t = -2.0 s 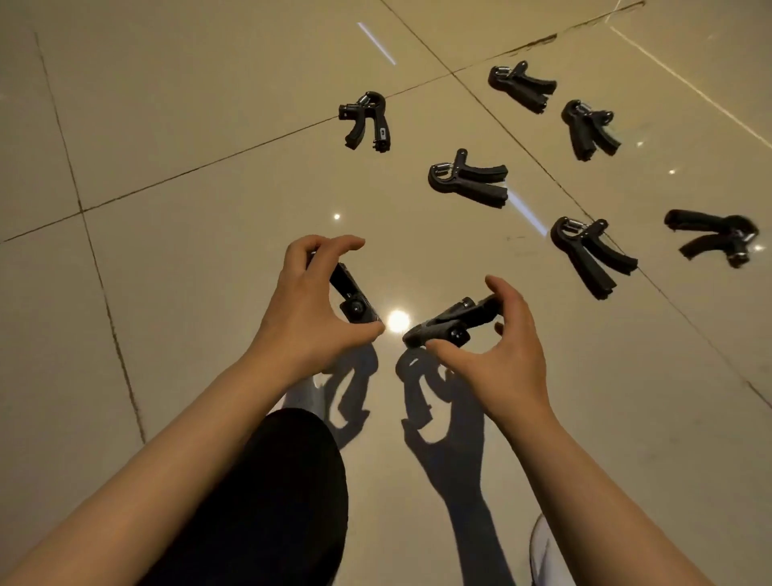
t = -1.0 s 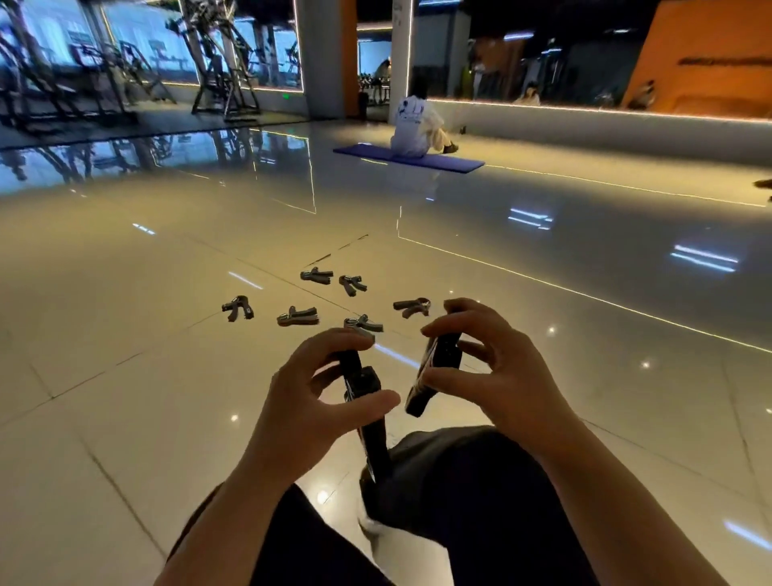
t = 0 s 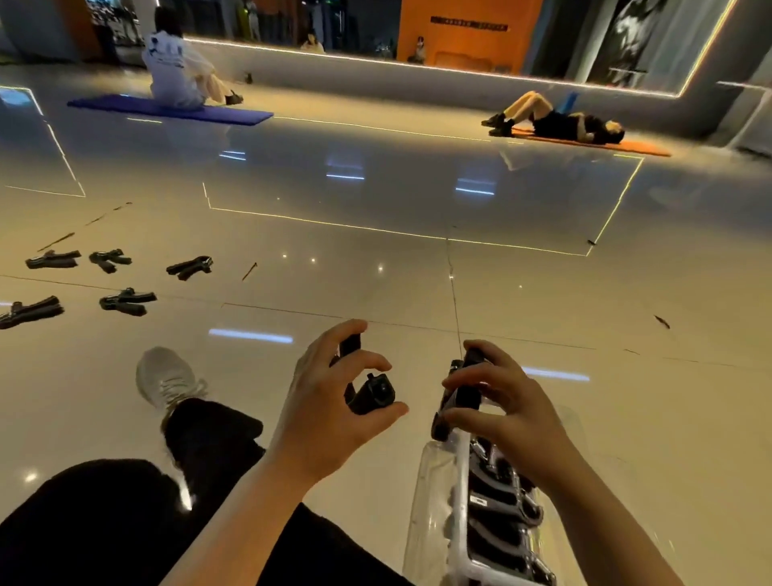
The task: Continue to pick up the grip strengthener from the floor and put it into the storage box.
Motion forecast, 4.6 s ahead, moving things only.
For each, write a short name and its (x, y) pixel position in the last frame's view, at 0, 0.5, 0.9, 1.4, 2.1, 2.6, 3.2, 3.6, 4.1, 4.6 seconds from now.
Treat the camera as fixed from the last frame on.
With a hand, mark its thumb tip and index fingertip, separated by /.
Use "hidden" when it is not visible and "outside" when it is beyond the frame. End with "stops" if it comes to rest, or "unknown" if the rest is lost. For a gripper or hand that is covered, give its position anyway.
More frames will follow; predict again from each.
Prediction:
black grip strengthener: (362, 381) (520, 429) (484, 463) (483, 473) (472, 483) (490, 499) (496, 488) (527, 474) (536, 518) (525, 527)
black grip strengthener: (458, 393) (620, 477) (566, 500) (533, 508) (500, 538) (505, 550) (526, 555) stops
left hand: (411, 409)/(393, 366) (561, 452)/(543, 397) (526, 490)/(503, 435) (523, 498)/(498, 439) (511, 506)/(482, 447) (525, 522)/(491, 466) (531, 518)/(510, 450) (537, 548)/(520, 445) (538, 579)/(546, 479) outside/(509, 481)
right hand: (441, 416)/(443, 388) (603, 480)/(609, 450) (554, 508)/(553, 466) (528, 529)/(524, 453) (489, 557)/(489, 509) (495, 562)/(490, 527) (526, 490)/(512, 484) (549, 466)/(546, 457) (551, 560)/(533, 464) (538, 559)/(513, 497)

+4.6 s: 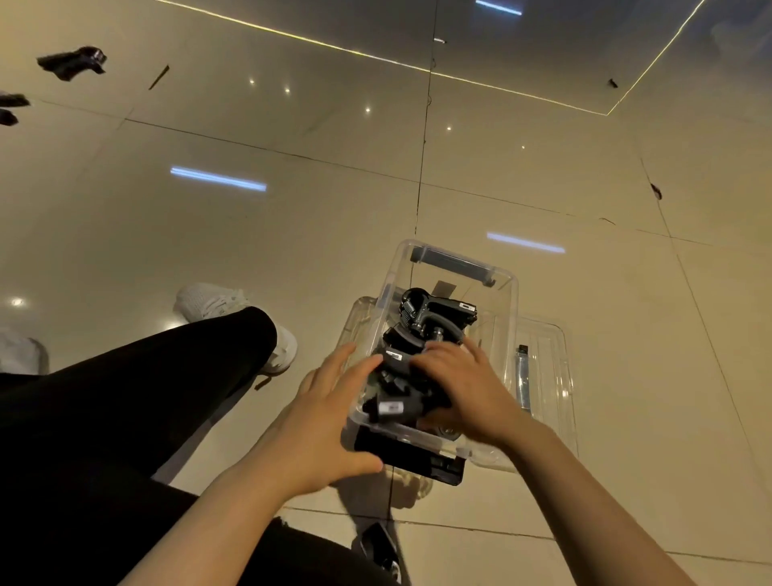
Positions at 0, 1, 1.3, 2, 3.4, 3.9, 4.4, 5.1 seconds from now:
black grip strengthener: (410, 387) (416, 360) (417, 359) (413, 352) hidden hidden hidden hidden
left hand: (391, 456)/(386, 346) (388, 415)/(375, 365) (397, 416)/(381, 366) (400, 402)/(384, 353) outside outside outside outside
right hand: (414, 416)/(406, 358) (424, 375)/(424, 334) (422, 373)/(424, 331) (417, 370)/(423, 329) outside (71, 76)/(89, 63) (55, 28)/(60, 25) outside

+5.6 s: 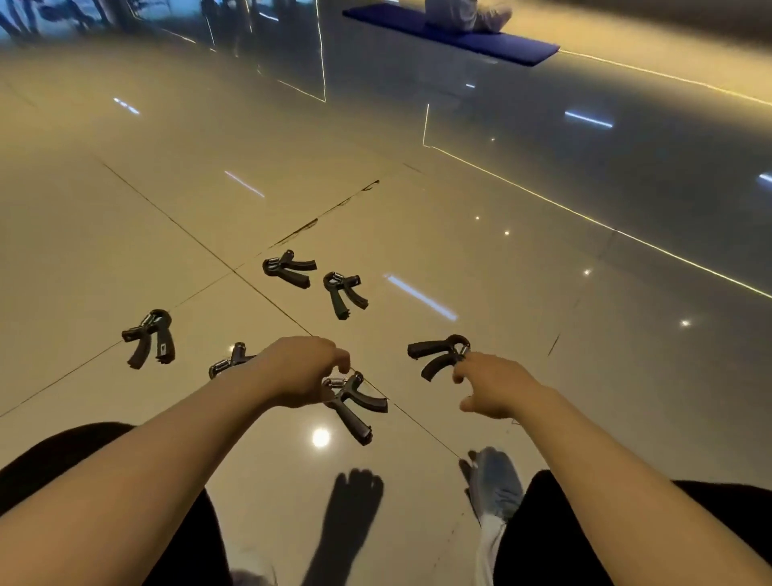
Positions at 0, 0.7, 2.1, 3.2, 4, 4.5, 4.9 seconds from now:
black grip strengthener: (351, 402) (354, 399) (355, 421) outside hidden hidden hidden
black grip strengthener: (442, 354) (442, 354) (443, 394) outside hidden hidden hidden
left hand: (340, 388)/(353, 360) (341, 434)/(353, 388) (375, 467)/(377, 406) outside unknown
right hand: (458, 397)/(450, 374) (419, 394)/(416, 366) (420, 419)/(455, 390) outside unknown

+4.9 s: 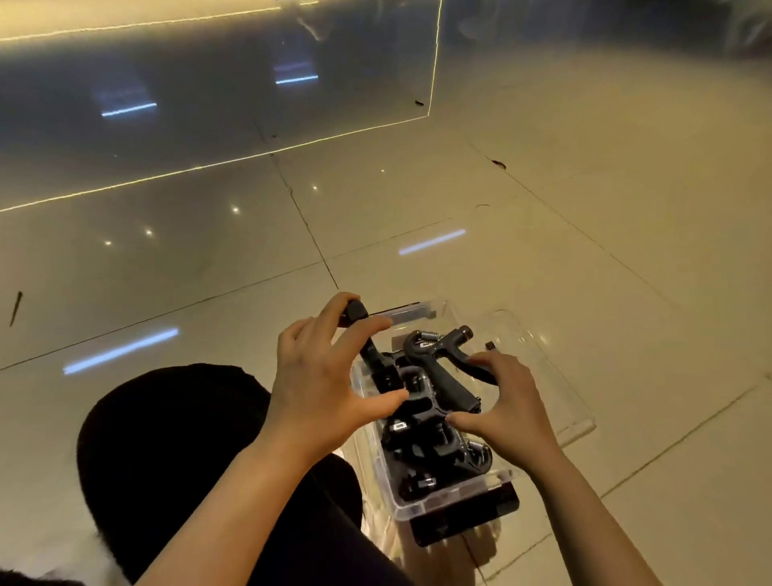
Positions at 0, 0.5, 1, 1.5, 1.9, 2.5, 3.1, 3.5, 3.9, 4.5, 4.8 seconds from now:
black grip strengthener: (372, 350) (340, 370) (306, 386) (321, 378) (323, 381) (315, 380) (326, 370) (334, 358) (363, 382) (435, 453) (438, 454)
black grip strengthener: (446, 364) (423, 438) (422, 427) (417, 411) (415, 412) hidden hidden hidden hidden hidden hidden
left hand: (411, 392)/(392, 321) (377, 407)/(361, 345) (343, 418)/(328, 361) (355, 411)/(340, 355) (353, 412)/(341, 357) (345, 415)/(336, 363) (356, 405)/(346, 352) (353, 391)/(339, 315) (358, 426)/(348, 341) (352, 434)/(351, 361) (359, 429)/(359, 364)
right hand: (446, 415)/(462, 358) (422, 484)/(438, 432) (410, 463)/(433, 420) (423, 404)/(425, 404) (438, 421)/(422, 379) (413, 355)/(397, 336) (415, 385)/(409, 364) (358, 396)/(353, 369) (390, 417)/(377, 390) (456, 463)/(447, 453) (460, 465)/(452, 457)

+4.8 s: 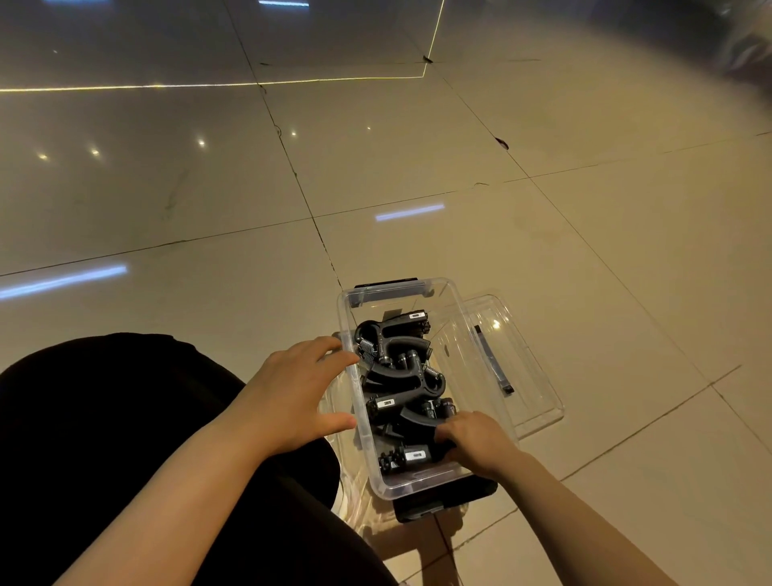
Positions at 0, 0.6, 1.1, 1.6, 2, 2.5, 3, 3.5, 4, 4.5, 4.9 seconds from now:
left hand: (367, 413)/(370, 343) (365, 409)/(368, 328) (364, 407)/(366, 329) (362, 403)/(363, 332) (319, 410)/(318, 367) outside unknown
right hand: (447, 447)/(439, 438) (414, 428)/(411, 408) (391, 421)/(403, 401) (394, 412)/(409, 409) (387, 421)/(391, 395) outside unknown

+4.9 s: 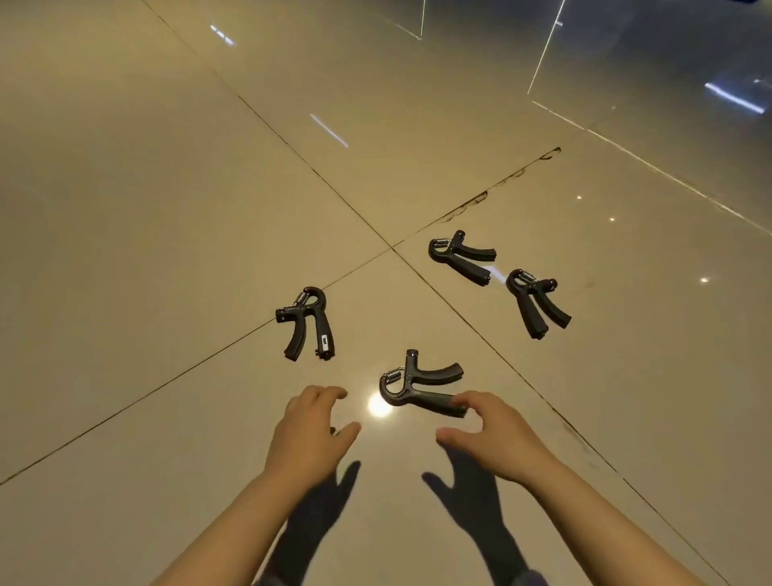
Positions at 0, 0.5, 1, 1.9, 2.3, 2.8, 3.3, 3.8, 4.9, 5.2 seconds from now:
black grip strengthener: (308, 320) (308, 320) (306, 330) (303, 388) (300, 398) (338, 452) outside hidden hidden hidden
black grip strengthener: (421, 385) (427, 388) (425, 391) (425, 392) (426, 395) (431, 436) outside hidden hidden hidden
left hand: (356, 413)/(347, 380) (298, 368)/(288, 339) (307, 387)/(303, 361) (326, 427)/(314, 394) (315, 450)/(288, 404) (335, 518)/(324, 455) outside unknown
right hand: (437, 422)/(445, 389) (461, 455)/(456, 429) (446, 422)/(441, 383) (445, 426)/(445, 386) (446, 454)/(448, 398) (445, 497)/(451, 430) outside unknown

